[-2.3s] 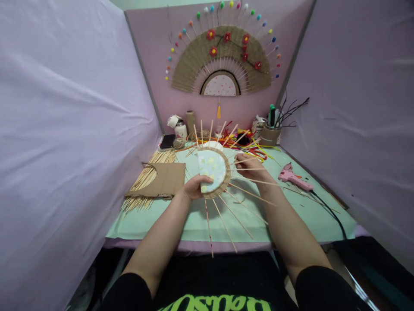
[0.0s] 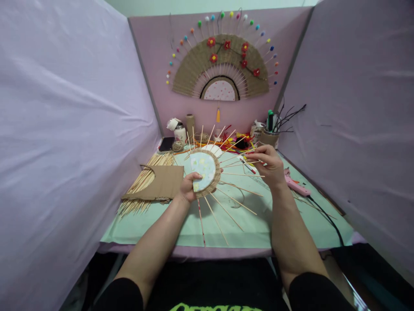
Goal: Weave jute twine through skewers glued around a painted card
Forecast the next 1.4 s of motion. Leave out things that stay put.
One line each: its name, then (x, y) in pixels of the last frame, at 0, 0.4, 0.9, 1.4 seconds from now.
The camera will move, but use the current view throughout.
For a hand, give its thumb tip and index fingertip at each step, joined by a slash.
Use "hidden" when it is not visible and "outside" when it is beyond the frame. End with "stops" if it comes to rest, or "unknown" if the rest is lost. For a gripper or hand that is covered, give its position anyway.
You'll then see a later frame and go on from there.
painted semicircular card with radiating skewers: (205, 171) (207, 173) (208, 177) (212, 177)
left hand: (201, 177)/(213, 164) (201, 181)/(217, 166) (203, 188)/(219, 174) (204, 187)/(219, 175)
right hand: (250, 159)/(246, 157) (253, 165)/(248, 166) (253, 176)/(256, 179) (225, 157)/(228, 162)

